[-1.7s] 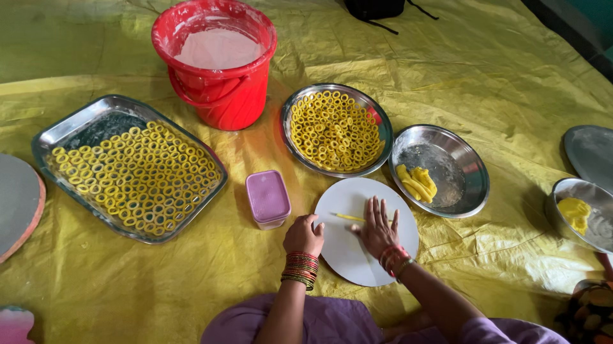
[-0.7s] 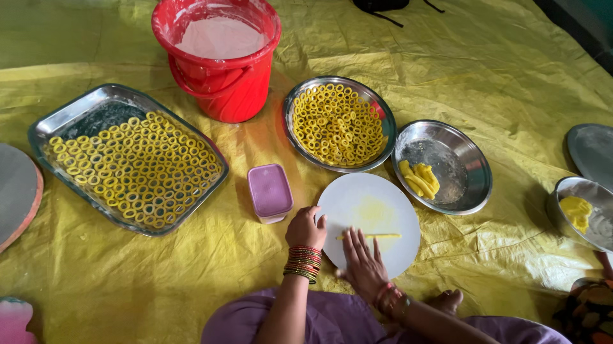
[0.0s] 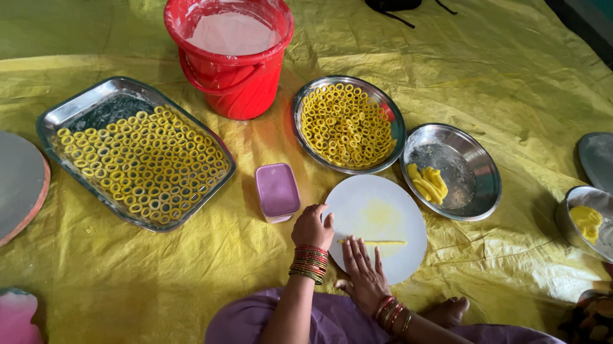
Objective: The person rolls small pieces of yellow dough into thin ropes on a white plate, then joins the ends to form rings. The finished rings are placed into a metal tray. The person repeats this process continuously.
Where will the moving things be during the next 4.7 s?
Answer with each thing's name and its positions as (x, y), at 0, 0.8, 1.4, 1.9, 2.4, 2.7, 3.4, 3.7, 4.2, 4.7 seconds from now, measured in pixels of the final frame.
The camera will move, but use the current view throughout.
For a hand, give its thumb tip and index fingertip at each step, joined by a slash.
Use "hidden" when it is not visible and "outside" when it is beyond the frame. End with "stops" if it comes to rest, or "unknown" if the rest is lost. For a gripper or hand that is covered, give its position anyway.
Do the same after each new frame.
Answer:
thin yellow dough rope: (372, 242) (372, 234) (372, 246) (371, 229) (370, 233) (372, 246) (365, 252) (366, 253) (364, 243) (364, 239)
left hand: (330, 215)/(324, 207) (330, 215)/(324, 207) (331, 215)/(324, 207) (329, 215)/(323, 208) (331, 216)/(324, 209) (331, 214)/(325, 207) (330, 217)/(324, 209) (335, 241)/(330, 228) (332, 244)/(329, 236) (332, 241)/(330, 231)
right hand: (332, 278)/(347, 238) (333, 258)/(347, 223) (348, 288)/(366, 247) (335, 249)/(353, 217) (333, 257)/(348, 223) (331, 278)/(350, 241) (368, 281)/(392, 251) (381, 284)/(409, 259) (352, 264)/(367, 231) (345, 254)/(366, 226)

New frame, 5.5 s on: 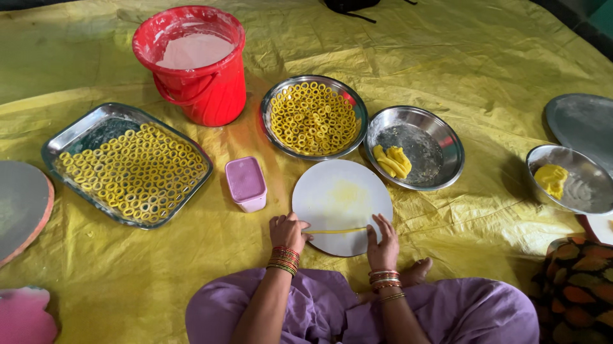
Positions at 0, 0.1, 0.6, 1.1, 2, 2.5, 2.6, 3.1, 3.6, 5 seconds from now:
left hand: (311, 236)/(307, 227) (309, 233)/(308, 230) (327, 229)/(327, 226) (323, 222)/(325, 217) (330, 228)/(341, 216) (329, 228)/(335, 211) (324, 227)/(329, 212) (324, 223)/(320, 213) (331, 227)/(332, 218) (315, 217)/(309, 206)
right hand: (370, 227)/(375, 217) (368, 228)/(371, 219) (339, 242)/(341, 226) (333, 237)/(336, 230) (336, 238)/(339, 230) (338, 238)/(338, 230) (338, 237)/(338, 228) (337, 237)/(336, 222) (342, 232)/(338, 225) (333, 201)/(331, 201)

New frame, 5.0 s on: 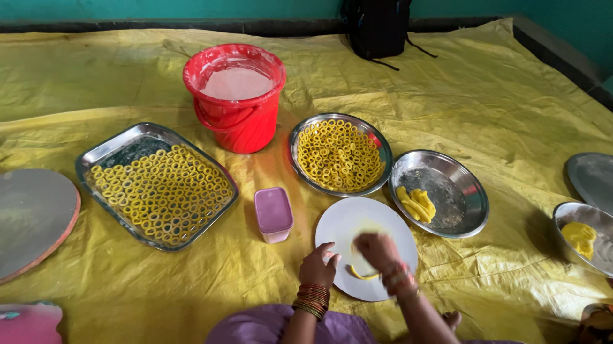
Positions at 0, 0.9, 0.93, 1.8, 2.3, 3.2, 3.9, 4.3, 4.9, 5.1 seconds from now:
thin yellow dough rope: (361, 276) (361, 276) (361, 276) (375, 274) (369, 275) (361, 272) (368, 274) (372, 273) stops
left hand: (339, 257)/(332, 244) (342, 276)/(346, 268) (342, 275)/(347, 267) (355, 261)/(359, 261) (369, 282)/(368, 269) (362, 276)/(359, 261) (364, 273)/(357, 256) (367, 276)/(369, 259) (367, 277)/(375, 260) (363, 276)/(365, 257)
right hand: (357, 241)/(355, 241) (403, 268)/(404, 259) (401, 269)/(402, 259) (393, 275)/(392, 261) (373, 280)/(373, 269) (376, 276)/(369, 272) stops

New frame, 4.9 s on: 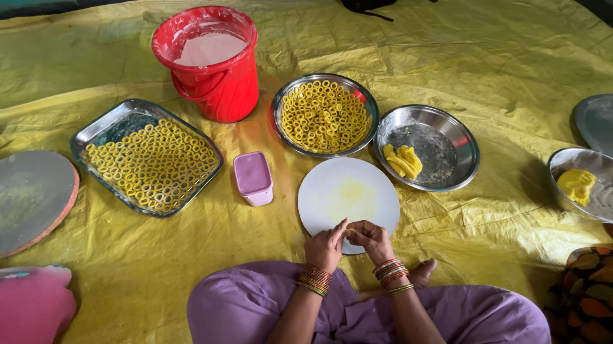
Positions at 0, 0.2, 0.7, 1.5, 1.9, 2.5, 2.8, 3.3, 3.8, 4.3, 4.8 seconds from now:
short yellow dough piece: hidden hidden hidden hidden hidden hidden hidden hidden (401, 157) (413, 169) (384, 194)
left hand: (341, 233)/(347, 216) (339, 232)/(339, 214) (336, 228)/(329, 218) (337, 227)/(339, 220) (328, 226)/(329, 222) (331, 226)/(326, 219) (331, 227)/(331, 221) (336, 228)/(326, 210) (328, 223)/(328, 220) (331, 222)/(327, 210) (330, 223)/(325, 214)
right hand: (351, 232)/(348, 227) (353, 230)/(351, 227) (358, 229)/(356, 216) (352, 228)/(345, 227) (350, 229)/(347, 226) (350, 194)/(351, 187) (396, 202)/(397, 195) (395, 167)/(397, 152) (401, 171)/(404, 155) (412, 171)/(417, 172) (396, 163)/(395, 162)

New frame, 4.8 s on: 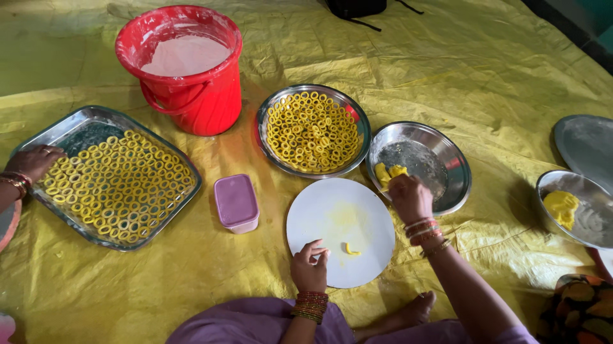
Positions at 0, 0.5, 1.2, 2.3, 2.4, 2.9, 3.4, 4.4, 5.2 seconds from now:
short yellow dough piece: (381, 217) (349, 251) (338, 249) (345, 248) (345, 254) hidden hidden hidden (339, 206)
left hand: (327, 251)/(321, 241) (319, 250)/(320, 245) (317, 254)/(310, 240) (299, 236)/(297, 232) (298, 233)/(299, 229) (294, 230)/(293, 226) stops
right hand: (394, 186)/(393, 185) (373, 254)/(374, 243) (351, 255)/(341, 245) (316, 265)/(345, 236) (318, 288)/(345, 255) (317, 206)/(344, 185) (319, 216)/(345, 194) (316, 206)/(346, 187) (340, 202)/(372, 188)

